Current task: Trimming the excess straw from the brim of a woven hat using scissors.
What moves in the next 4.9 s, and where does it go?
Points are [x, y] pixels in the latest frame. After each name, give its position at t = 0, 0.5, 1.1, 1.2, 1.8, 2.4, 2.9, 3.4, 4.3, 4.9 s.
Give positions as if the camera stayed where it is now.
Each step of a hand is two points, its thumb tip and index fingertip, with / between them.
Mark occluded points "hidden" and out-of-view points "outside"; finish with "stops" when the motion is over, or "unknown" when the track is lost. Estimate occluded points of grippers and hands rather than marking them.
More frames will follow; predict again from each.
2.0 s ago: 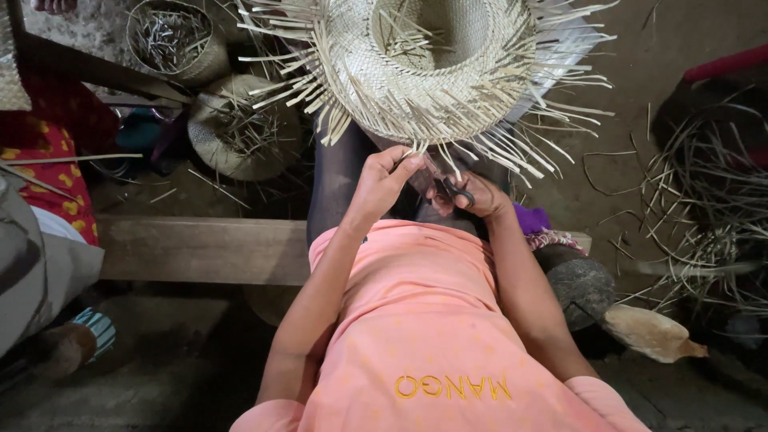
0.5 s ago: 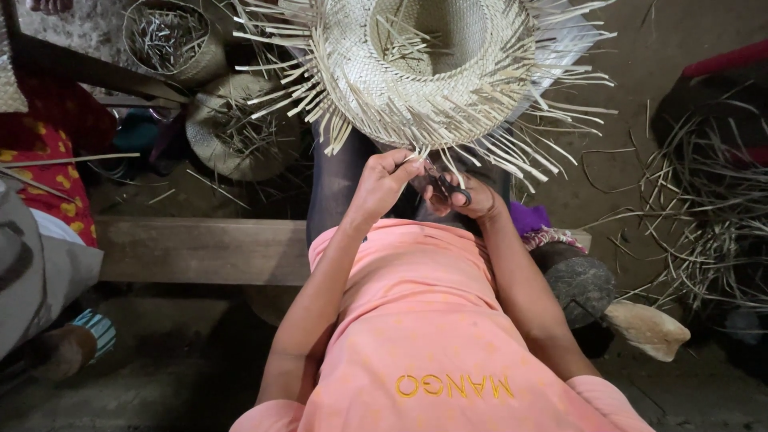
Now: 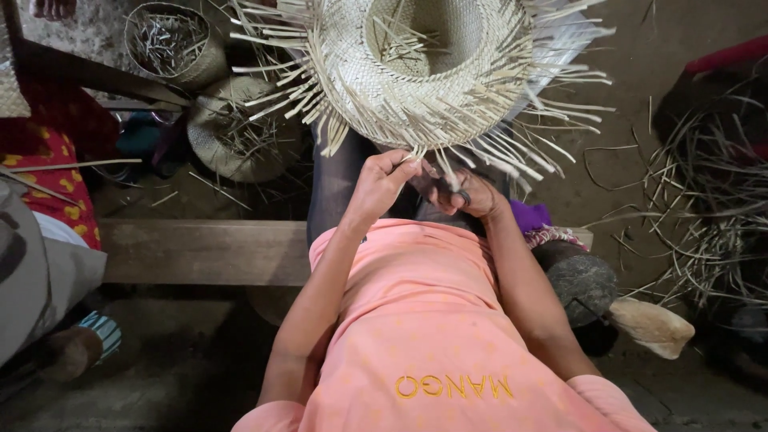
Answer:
black-handled scissors: [442, 181] [456, 190] [449, 188] [448, 187] [453, 194] [453, 186] [451, 186] [451, 183] [448, 189] [451, 194]
bunch of straw ends: [413, 156] [410, 155] [413, 155] [414, 155] [410, 155] [407, 153] [405, 153] [406, 153] [398, 53] hidden
left hand: [418, 166]/[422, 174] [416, 161]/[418, 170] [416, 163]/[419, 172] [416, 164]/[419, 172] [415, 161]/[418, 171] [409, 160]/[413, 168] [408, 161]/[412, 169] [410, 163]/[414, 172] [389, 79]/[398, 85] [397, 137]/[396, 156]
right hand: [456, 203]/[443, 202] [477, 216]/[449, 205] [471, 203]/[446, 200] [470, 202]/[443, 201] [478, 217]/[454, 210] [471, 204]/[445, 199] [466, 202]/[445, 196] [464, 200]/[446, 196] [452, 208]/[434, 197] [454, 223]/[437, 205]

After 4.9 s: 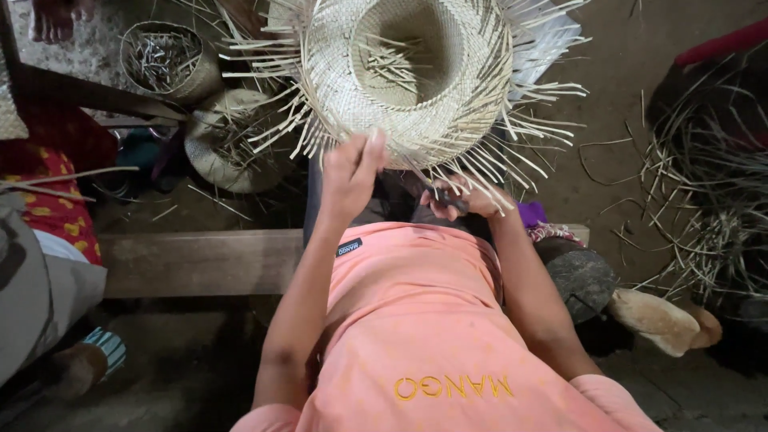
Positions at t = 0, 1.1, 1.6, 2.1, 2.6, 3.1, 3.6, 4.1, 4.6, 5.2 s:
black-handled scissors: [442, 194] [488, 243] [468, 216] [458, 203] [455, 200] [447, 193] [447, 193] [451, 200] [448, 191] [448, 190]
left hand: [383, 140]/[383, 159] [429, 164]/[429, 169] [403, 169]/[413, 177] [404, 167]/[414, 174] [401, 164]/[412, 172] [402, 164]/[413, 173] [401, 167]/[410, 174] stops
right hand: [445, 223]/[428, 205] [490, 267]/[478, 250] [463, 234]/[452, 217] [469, 230]/[453, 216] [469, 227]/[452, 216] [465, 210]/[436, 206] [467, 218]/[440, 213] [471, 222]/[441, 214] [468, 213]/[435, 210] [465, 210]/[433, 204]

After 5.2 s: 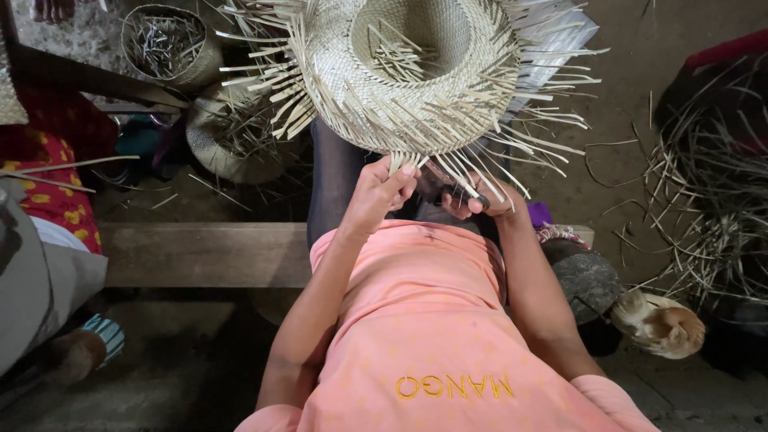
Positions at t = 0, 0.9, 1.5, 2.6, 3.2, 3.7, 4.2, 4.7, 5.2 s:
left hand: [410, 168]/[417, 176] [411, 168]/[417, 176] [415, 170]/[420, 181] [414, 172]/[421, 184] [415, 171]/[421, 187] [413, 172]/[420, 188] [413, 171]/[421, 189] [418, 175]/[425, 194] [419, 176]/[424, 195]
right hand: [476, 211]/[443, 203] [480, 222]/[463, 221] [478, 214]/[449, 208] [477, 217]/[455, 213] [474, 215]/[440, 208] [473, 215]/[442, 207] [490, 224]/[456, 216] [477, 214]/[441, 209] [479, 213]/[446, 207]

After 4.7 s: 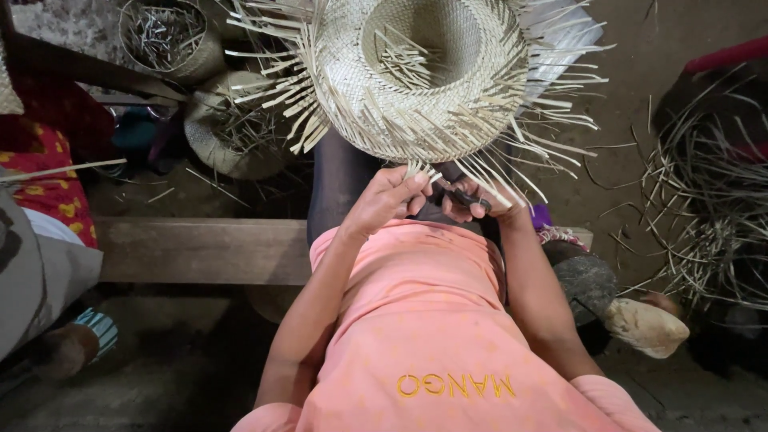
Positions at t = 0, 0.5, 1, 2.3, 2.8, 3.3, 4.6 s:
bunch of straw ends: [420, 172] [420, 173] [421, 174] [424, 176] [427, 178] stops
right hand: [481, 216]/[443, 209] [482, 214]/[449, 208] [477, 218]/[452, 210] [489, 223]/[476, 218] [493, 225]/[470, 223] [492, 226]/[471, 223] [489, 229]/[460, 220]

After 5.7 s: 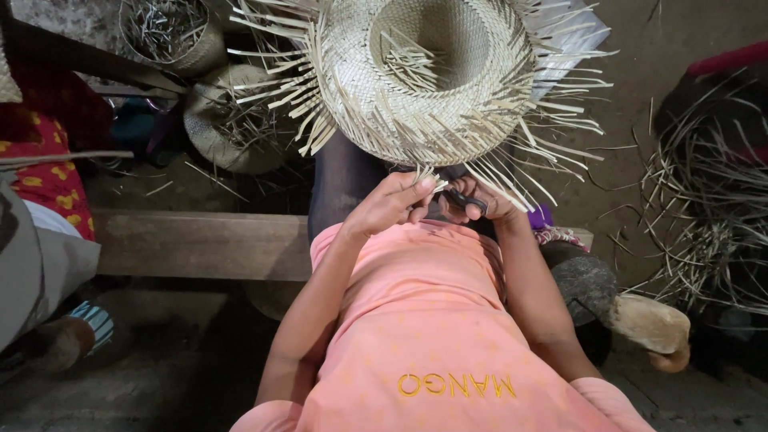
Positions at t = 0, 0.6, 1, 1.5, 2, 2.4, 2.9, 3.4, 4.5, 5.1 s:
woven straw hat: [426, 70] [419, 77] [423, 83] [419, 84] [419, 80] [418, 78] [415, 82] [411, 79] [414, 50] [417, 58]
black-handled scissors: [456, 196] [443, 193] [444, 198] [462, 203] [480, 208] [494, 212] [497, 202] [493, 200] [466, 194] [466, 194]
bunch of straw ends: [430, 179] [409, 168] [444, 60] hidden hidden hidden hidden hidden hidden hidden
bunch of straw ends: hidden hidden hidden [458, 211] [458, 211] [458, 211] [439, 222] [425, 215] [408, 157] [410, 160]
left hand: [431, 180]/[427, 204] [412, 169]/[406, 194] [412, 86]/[426, 67] [439, 194]/[420, 226] [449, 195]/[446, 210] [422, 192]/[423, 208] [451, 192]/[454, 198] [442, 195]/[440, 197] [419, 142]/[433, 154] [420, 150]/[433, 162]
right hand: [473, 213]/[444, 206] [445, 228]/[436, 207] [451, 218]/[434, 212] [438, 226]/[431, 211] [447, 213]/[445, 199] [486, 235]/[484, 208] [494, 215]/[488, 190] [488, 219]/[489, 195] [480, 233]/[453, 212] [488, 230]/[456, 213]

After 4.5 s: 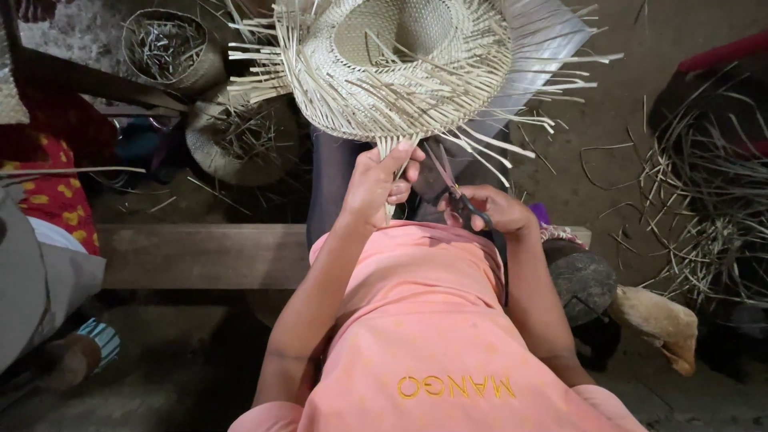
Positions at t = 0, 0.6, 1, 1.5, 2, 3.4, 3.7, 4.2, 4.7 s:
woven straw hat: [398, 58] [402, 65] [405, 65] [404, 69] [403, 67] [407, 72] stops
left hand: [408, 146]/[422, 156] [410, 153]/[422, 164] [412, 157]/[423, 170] [410, 162]/[420, 177] [407, 160]/[417, 174] [416, 173]/[422, 188] stops
right hand: [471, 231]/[445, 212] [478, 228]/[448, 214] [478, 226]/[452, 212] [472, 216]/[443, 205] [473, 229]/[449, 216] [478, 219]/[447, 212] [485, 237]/[460, 226] [485, 227]/[452, 216] [489, 225]/[456, 220]

